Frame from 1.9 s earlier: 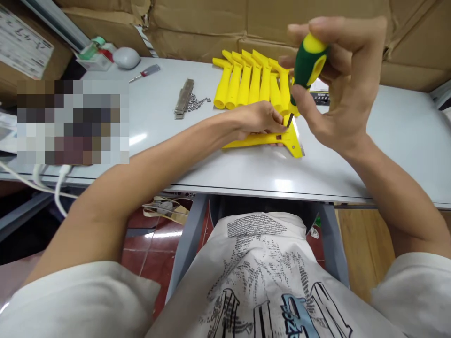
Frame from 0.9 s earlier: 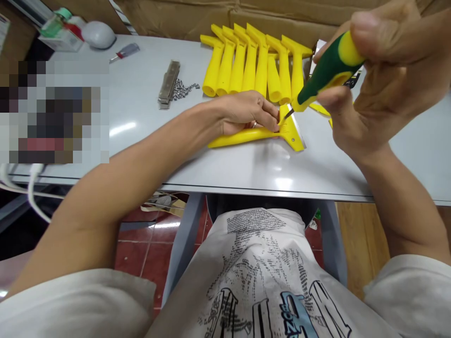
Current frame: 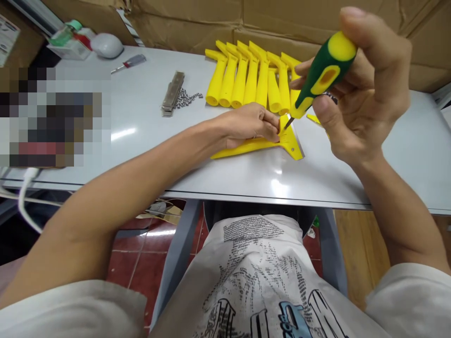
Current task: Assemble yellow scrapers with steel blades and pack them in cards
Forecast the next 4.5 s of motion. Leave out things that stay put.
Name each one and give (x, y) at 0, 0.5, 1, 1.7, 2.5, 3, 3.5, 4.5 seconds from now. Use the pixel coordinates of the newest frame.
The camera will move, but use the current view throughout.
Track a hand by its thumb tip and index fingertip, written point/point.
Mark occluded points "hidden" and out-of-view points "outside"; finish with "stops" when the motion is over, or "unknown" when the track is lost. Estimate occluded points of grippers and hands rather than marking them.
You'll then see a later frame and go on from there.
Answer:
green and yellow screwdriver: (315, 84) (332, 80) (331, 84) (332, 88) (324, 82) (329, 83) (318, 90) (321, 90)
left hand: (279, 143)/(285, 137) (276, 143)/(277, 136) (277, 143)/(277, 132) (278, 145)/(281, 132) (277, 144)/(282, 119) (280, 144)/(281, 117) stops
right hand: (310, 125)/(347, 26) (326, 101)/(348, 21) (330, 112)/(369, 10) outside/(352, 27) (437, 41)/(331, 23) (333, 115)/(403, 20) (312, 99)/(312, 57) (324, 92)/(316, 38)

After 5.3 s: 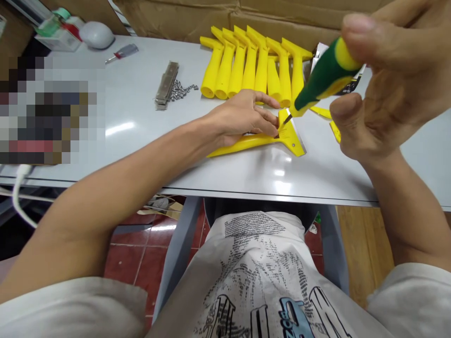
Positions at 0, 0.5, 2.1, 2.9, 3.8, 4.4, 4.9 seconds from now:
green and yellow screwdriver: (319, 82) (313, 84) (342, 128) (332, 113) (331, 70) (333, 71) (322, 79)
yellow scraper with steel blade: (259, 141) (261, 140) (268, 126) (268, 128) (270, 134) stops
left hand: (278, 136)/(280, 108) (276, 135)/(279, 108) (269, 138)/(282, 118) (270, 138)/(282, 120) (270, 144)/(276, 134) stops
right hand: (338, 91)/(334, 18) (312, 107)/(343, 21) unknown

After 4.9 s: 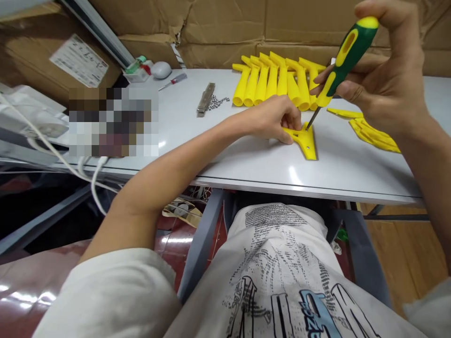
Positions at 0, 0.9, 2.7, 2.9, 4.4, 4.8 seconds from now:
yellow scraper with steel blade: (289, 133) (290, 134) (280, 126) (281, 126) (285, 134) (280, 129)
right hand: (327, 99)/(352, 16) (313, 97)/(345, 25) (320, 92)/(357, 21) (326, 96)/(351, 21) unknown

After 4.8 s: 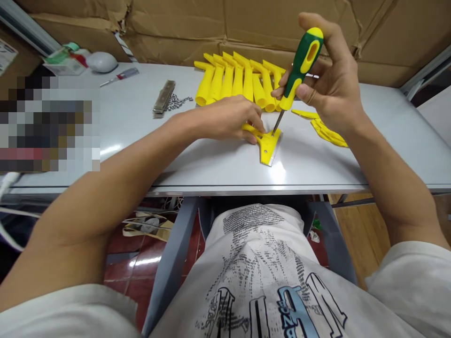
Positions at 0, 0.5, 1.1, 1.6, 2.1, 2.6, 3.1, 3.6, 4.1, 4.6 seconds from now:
yellow scraper with steel blade: (250, 130) (250, 129) (258, 138) (271, 142) (255, 130) (254, 130) (252, 129) stops
left hand: (253, 141)/(264, 139) (254, 141)/(264, 138) (261, 146)/(264, 139) (267, 146)/(261, 144) (263, 140)/(267, 134) (264, 141)/(266, 133) (261, 141)/(265, 135) (256, 139)/(266, 135) stops
right hand: (289, 100)/(300, 18) (295, 101)/(298, 21) (286, 103)/(291, 32) (275, 88)/(296, 32) (296, 94)/(300, 26) (291, 90)/(314, 16) (293, 94)/(306, 19) (296, 105)/(297, 21) (302, 109)/(305, 13) (295, 90)/(300, 11)

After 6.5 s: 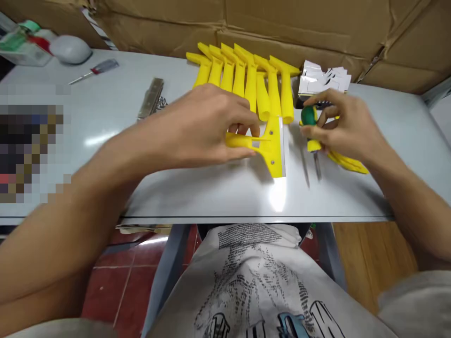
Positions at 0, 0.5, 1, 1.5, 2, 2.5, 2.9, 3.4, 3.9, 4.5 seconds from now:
green and yellow screwdriver: (311, 134) (300, 152) stops
yellow scraper with steel blade: (241, 142) (247, 110) (249, 86) (197, 57) outside hidden outside (332, 70) (351, 99) (347, 145)
black and white packaging card: hidden hidden hidden hidden (367, 38) (316, 77) (300, 98) (316, 119) (364, 81) (324, 90)
left hand: (253, 153)/(254, 144) (260, 124)/(266, 125) (249, 122)/(270, 123) (225, 35)/(218, 79) outside unknown
right hand: (296, 134)/(300, 109) (282, 103)/(284, 118) (268, 74)/(288, 103) (302, 99)/(318, 100) (369, 46)/(328, 115) (321, 96)/(319, 122) (292, 121)/(301, 111) (296, 146)/(317, 120) (307, 137)/(332, 110) (295, 155)/(319, 106)

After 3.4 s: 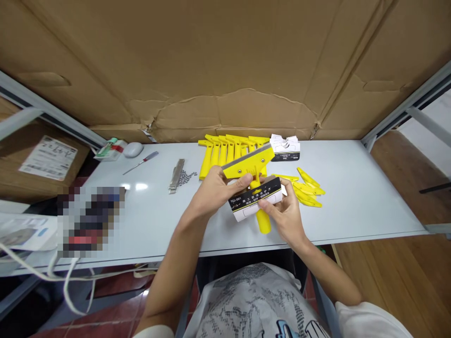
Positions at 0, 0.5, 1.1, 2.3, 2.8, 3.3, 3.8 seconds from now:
yellow scraper with steel blade: (256, 182) (263, 195) (268, 211) (316, 162) stops
black and white packaging card: (256, 198) (261, 194) (253, 192) (308, 143) (310, 146) stops
pile of yellow plastic clamp plates: (306, 190) (306, 190) (306, 190) (306, 190) (299, 189) (291, 180) (294, 175)
left hand: (263, 179)/(256, 173) (255, 182)/(251, 185) (255, 189)/(248, 173) (250, 185)/(252, 182) (281, 176)/(285, 179) (274, 162)/(281, 165) (279, 165)/(283, 170)
right hand: (254, 207)/(272, 182) (257, 203)/(278, 179) (256, 210)/(271, 177) (309, 149)/(312, 141) (297, 201)/(303, 182) (291, 191)/(289, 175) (296, 182)/(296, 177)

